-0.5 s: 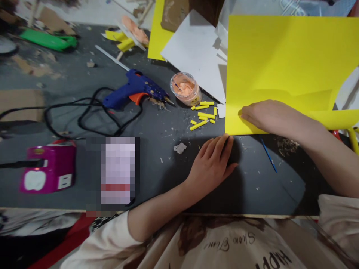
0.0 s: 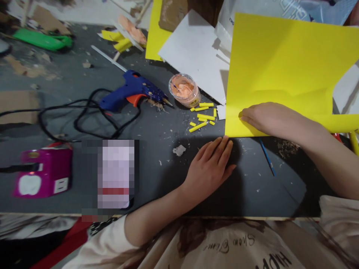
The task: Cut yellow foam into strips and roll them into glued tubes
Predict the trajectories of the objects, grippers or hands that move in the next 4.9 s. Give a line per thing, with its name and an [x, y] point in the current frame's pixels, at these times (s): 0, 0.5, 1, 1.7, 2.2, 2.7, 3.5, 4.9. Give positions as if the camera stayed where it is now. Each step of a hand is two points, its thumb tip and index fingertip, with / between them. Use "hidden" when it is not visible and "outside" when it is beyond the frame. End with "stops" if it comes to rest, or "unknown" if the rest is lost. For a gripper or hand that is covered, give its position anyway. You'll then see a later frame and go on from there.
large yellow foam sheet: [285, 77] [285, 76] [285, 77] [285, 77] [284, 77] [284, 78] [285, 78] [277, 103]
left hand: [233, 162]/[233, 145] [234, 164]/[235, 145] [236, 164]/[237, 144] [236, 158]/[236, 138] [239, 158]/[236, 138] [238, 157]/[237, 137] [244, 161]/[241, 137] [236, 173]/[235, 148]
right hand: [243, 118]/[248, 124] [242, 118]/[247, 123] [242, 118]/[246, 123] [242, 118]/[246, 124] [243, 117]/[246, 122] [247, 118]/[246, 123] [250, 119]/[247, 124] [241, 133]/[240, 136]

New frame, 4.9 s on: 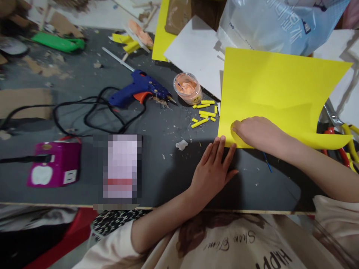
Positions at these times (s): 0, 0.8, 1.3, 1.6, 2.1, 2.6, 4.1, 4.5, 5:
left hand: [236, 168]/[234, 144] [236, 167]/[234, 144] [235, 166]/[233, 144] [235, 166]/[233, 144] [233, 166]/[233, 144] [242, 165]/[239, 148] [229, 164]/[230, 147] [231, 166]/[232, 150] [234, 166]/[235, 148]
right hand: [240, 129]/[239, 133] [242, 167]/[234, 151] [258, 163]/[252, 149] [273, 165]/[267, 150] [298, 169]/[297, 154] [273, 167]/[273, 152] [290, 175]/[297, 154] [276, 171]/[283, 152] [242, 167]/[242, 151]

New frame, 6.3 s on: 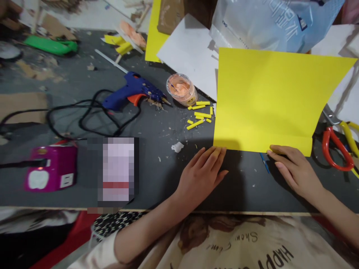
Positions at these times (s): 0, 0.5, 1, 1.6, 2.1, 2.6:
large yellow foam sheet: [270, 102] [264, 102] [297, 131] [309, 84] [278, 92] [268, 87]
left hand: [225, 168]/[225, 150] [217, 164]/[219, 147] [219, 165]/[218, 169] [253, 143]/[243, 111] [213, 125]/[231, 118] [216, 128]/[219, 106]
right hand: [276, 163]/[267, 153] [311, 160]/[323, 138] [313, 177]/[312, 175] [260, 160]/[258, 164] [278, 145]/[274, 157] [335, 150]/[353, 134]

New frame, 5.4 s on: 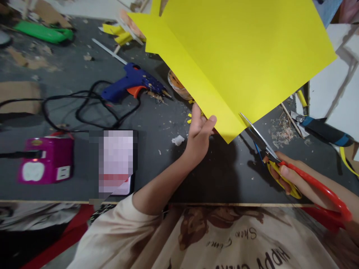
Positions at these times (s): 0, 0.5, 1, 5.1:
large yellow foam sheet: [238, 49] [242, 51] [241, 50] [267, 75]
scissors with red and yellow handles: hidden hidden [277, 162] [275, 170]
left hand: [215, 116]/[210, 98] [217, 117]/[212, 97] [218, 118]/[215, 98] [237, 132]/[228, 112]

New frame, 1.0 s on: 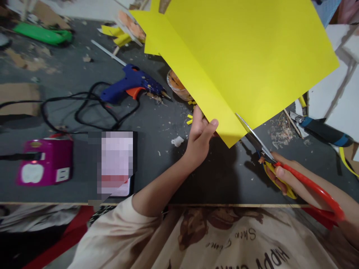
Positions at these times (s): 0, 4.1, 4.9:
large yellow foam sheet: [240, 51] [265, 75] [272, 79]
scissors with red and yellow handles: [276, 163] [274, 171] [276, 169]
left hand: [217, 119]/[214, 98] [236, 132]/[227, 113] [240, 136]/[227, 116]
right hand: [272, 167]/[268, 177] [272, 182]/[266, 181] [269, 178]/[264, 174]

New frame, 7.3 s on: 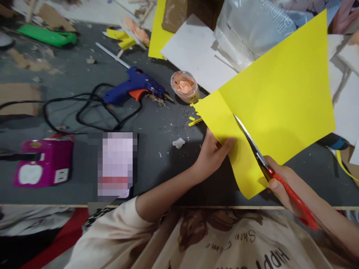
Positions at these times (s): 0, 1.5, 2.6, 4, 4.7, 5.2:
large yellow foam sheet: [272, 111] [276, 134] [281, 138] [292, 131] stops
scissors with red and yellow handles: [269, 171] [269, 174] [268, 167] [279, 144] [276, 123] [276, 123]
long yellow foam strip: hidden hidden hidden [204, 187] [223, 150] [224, 158]
left hand: [235, 136]/[229, 128] [231, 135]/[223, 108] [235, 139]/[226, 115] [226, 127]/[227, 117] [222, 116]/[226, 104] [226, 119]/[231, 108]
right hand: [261, 178]/[260, 178] [278, 193]/[259, 181] [273, 182]/[253, 172] [274, 151]/[273, 151] [260, 145]/[256, 142] [226, 182]/[224, 178]

